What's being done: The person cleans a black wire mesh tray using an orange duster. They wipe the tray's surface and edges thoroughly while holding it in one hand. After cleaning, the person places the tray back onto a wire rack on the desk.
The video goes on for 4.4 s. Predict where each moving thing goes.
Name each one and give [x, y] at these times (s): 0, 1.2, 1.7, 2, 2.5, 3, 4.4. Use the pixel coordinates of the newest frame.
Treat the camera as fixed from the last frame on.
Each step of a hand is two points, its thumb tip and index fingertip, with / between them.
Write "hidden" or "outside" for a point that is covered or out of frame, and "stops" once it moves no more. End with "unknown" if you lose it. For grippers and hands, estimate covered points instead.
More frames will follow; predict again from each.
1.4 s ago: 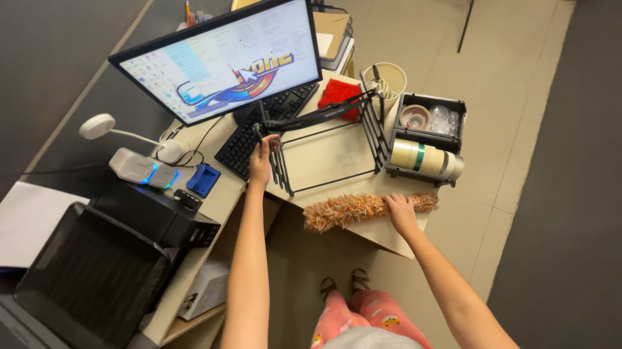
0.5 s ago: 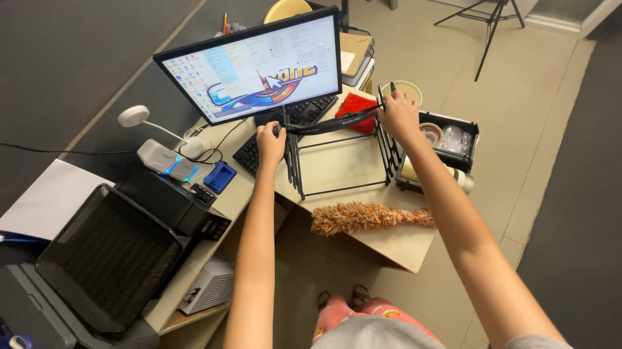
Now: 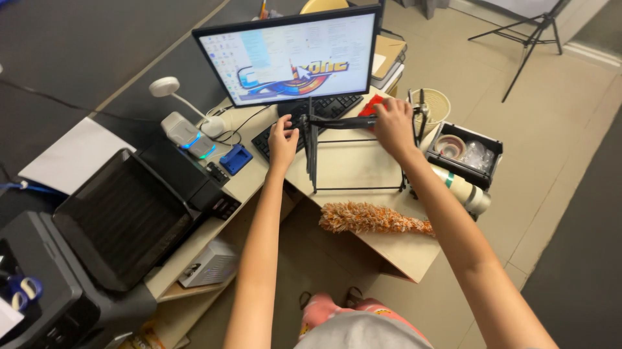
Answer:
orange fluffy duster: [379, 221] [379, 221] [379, 221] [379, 221] [373, 228] [338, 251] outside
black wire mesh tray: [123, 219] [121, 231] [73, 222] [129, 244] [205, 306] [268, 333] outside
left hand: [296, 129]/[290, 116] [161, 269]/[157, 264] [182, 245]/[139, 231] [170, 297]/[158, 278] [208, 332]/[200, 313] [257, 341]/[249, 324] outside
right hand: [381, 120]/[377, 109] [197, 201]/[193, 190] [162, 232]/[159, 218] [198, 285]/[183, 264] [374, 226]/[377, 216] [354, 256]/[347, 246] outside

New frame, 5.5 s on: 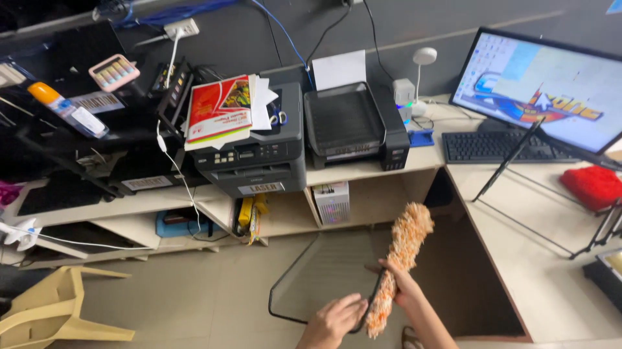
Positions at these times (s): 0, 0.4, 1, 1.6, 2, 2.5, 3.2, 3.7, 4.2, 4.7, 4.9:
orange fluffy duster: [398, 265] [414, 275] [422, 266] [385, 270] [380, 272] [385, 254] [369, 275] [404, 213] [407, 201] [402, 201] [385, 214]
black wire mesh tray: [328, 276] [350, 271] [346, 260] [302, 235] [306, 235] [311, 224] [306, 214] [305, 223] [299, 222] [296, 225] [285, 201]
left hand: [352, 319]/[364, 303] [353, 314]/[338, 286] [357, 318]/[346, 281] [323, 273]/[322, 256] [321, 270]/[321, 255] [326, 261]/[327, 244] [309, 281]/[307, 261] [305, 291]/[301, 258] [297, 295]/[292, 261] [250, 325]/[269, 257] [318, 280]/[314, 233]
right hand: [383, 261]/[380, 263] [400, 267]/[395, 268] [404, 263]/[404, 259] [387, 295]/[387, 274] [389, 301]/[390, 284] [392, 285]/[394, 271] [386, 301]/[379, 279] [405, 237]/[402, 223] [404, 218]/[400, 206] [393, 204]/[386, 200] [375, 222]/[375, 221]

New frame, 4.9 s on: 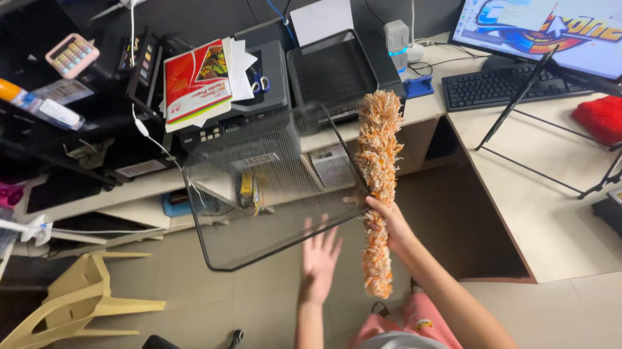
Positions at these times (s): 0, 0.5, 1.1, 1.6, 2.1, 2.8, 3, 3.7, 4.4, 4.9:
orange fluffy duster: [379, 192] [357, 249] [383, 213] [366, 247] [406, 164] [391, 203] [360, 237] [388, 203] [399, 180] [424, 184]
black wire mesh tray: [274, 186] [266, 196] [281, 195] [268, 186] [307, 194] [309, 183] [310, 183] [301, 184] [300, 196] [324, 206]
left hand: [312, 270]/[307, 218] [310, 238]/[315, 224] [308, 253]/[309, 235] [301, 251]/[299, 236] [301, 261]/[307, 240] [342, 231]/[346, 219] [328, 240]/[334, 230] [305, 259]/[310, 238] [299, 267]/[305, 249] [259, 278]/[292, 240]
right hand: [370, 200]/[371, 198] [378, 268]/[370, 239] [404, 234]/[394, 217] [392, 265]/[380, 244] [407, 178]/[401, 177] [380, 225]/[381, 223] [380, 258]/[379, 234] [397, 226]/[393, 211] [402, 196]/[402, 187] [418, 187]/[413, 187]

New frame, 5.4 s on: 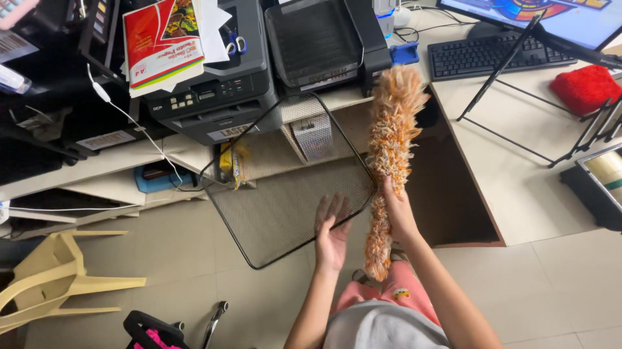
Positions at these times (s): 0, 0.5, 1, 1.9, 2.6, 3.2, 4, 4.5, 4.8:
orange fluffy duster: [389, 173] [367, 205] [343, 215] [359, 227] [384, 166] [362, 173] [383, 162] [383, 164] [389, 206]
black wire mesh tray: [289, 179] [275, 171] [274, 141] [266, 133] [329, 196] [322, 193] [327, 192] [328, 189] [287, 151]
left hand: [332, 216]/[326, 194] [306, 223]/[306, 208] [278, 195]/[287, 180] [246, 182]/[239, 166] [304, 218]/[286, 194] [306, 223]/[280, 196] [305, 226]/[286, 198] [302, 224]/[282, 196] [279, 194]/[250, 172]
right hand: [384, 181]/[377, 180] [385, 224]/[384, 208] [368, 229]/[369, 205] [378, 249]/[371, 230] [382, 177]/[390, 165] [370, 197]/[369, 168] [381, 183]/[386, 159] [385, 185]/[386, 165] [391, 229]/[393, 206]

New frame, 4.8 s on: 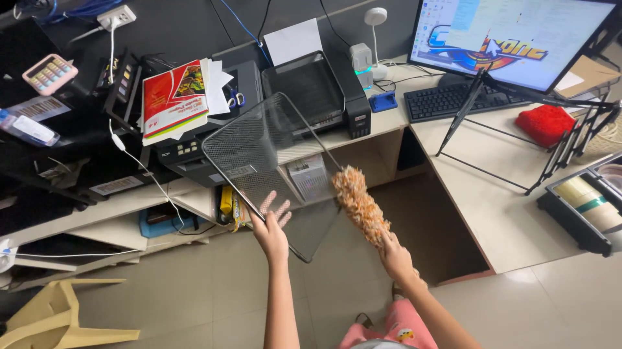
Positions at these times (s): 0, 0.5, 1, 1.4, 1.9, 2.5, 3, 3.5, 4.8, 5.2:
orange fluffy duster: [375, 225] [364, 203] [374, 177] [342, 221] [333, 191] [345, 189] [353, 193] [330, 213] [335, 240] [446, 202]
black wire mesh tray: [277, 174] [289, 177] [319, 189] [308, 195] [311, 206] [307, 204] [297, 206] [306, 213] [313, 184] [334, 204]
left hand: [270, 213]/[244, 194] [270, 204]/[257, 193] [271, 215]/[269, 201] [249, 197]/[270, 178] [292, 207]/[293, 194] [277, 216]/[280, 210] [270, 228]/[274, 225] [274, 243]/[275, 238] [264, 211]/[271, 198] [280, 209]/[288, 205]
right hand: [378, 247]/[379, 225] [374, 219]/[369, 207] [369, 200]/[371, 171] [368, 239]/[353, 229] [343, 213]/[333, 198] [353, 212]/[343, 190] [360, 209]/[355, 190] [348, 232]/[339, 212] [354, 260]/[343, 242] [444, 217]/[450, 193]

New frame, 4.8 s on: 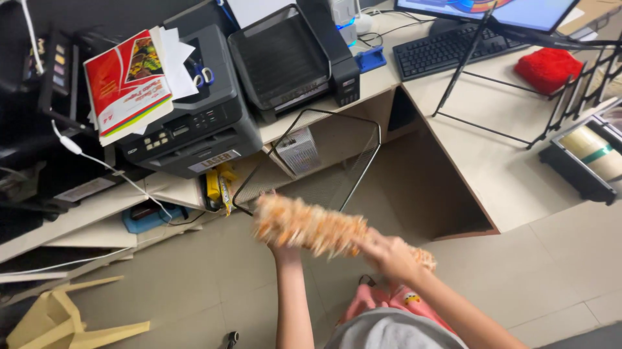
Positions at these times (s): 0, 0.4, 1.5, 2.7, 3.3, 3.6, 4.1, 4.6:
orange fluffy duster: [342, 236] [455, 178] [495, 202] [442, 195] [365, 151] [279, 130] [205, 75] [234, 92]
black wire mesh tray: [309, 174] [336, 192] [426, 163] [394, 190] [292, 153] [195, 129] [129, 89] [134, 89]
left hand: [260, 212]/[265, 195] [276, 206]/[285, 201] [418, 183]/[418, 168] [415, 223]/[420, 217] [249, 209]/[234, 201] [189, 200]/[181, 192] [124, 140]/[120, 141] [182, 140]/[187, 138]
right hand: [365, 254]/[351, 238] [453, 195]/[459, 168] [495, 212]/[505, 199] [435, 190]/[430, 193] [363, 153]/[355, 148] [275, 130]/[268, 129] [193, 84]/[200, 76] [230, 109]/[234, 87]

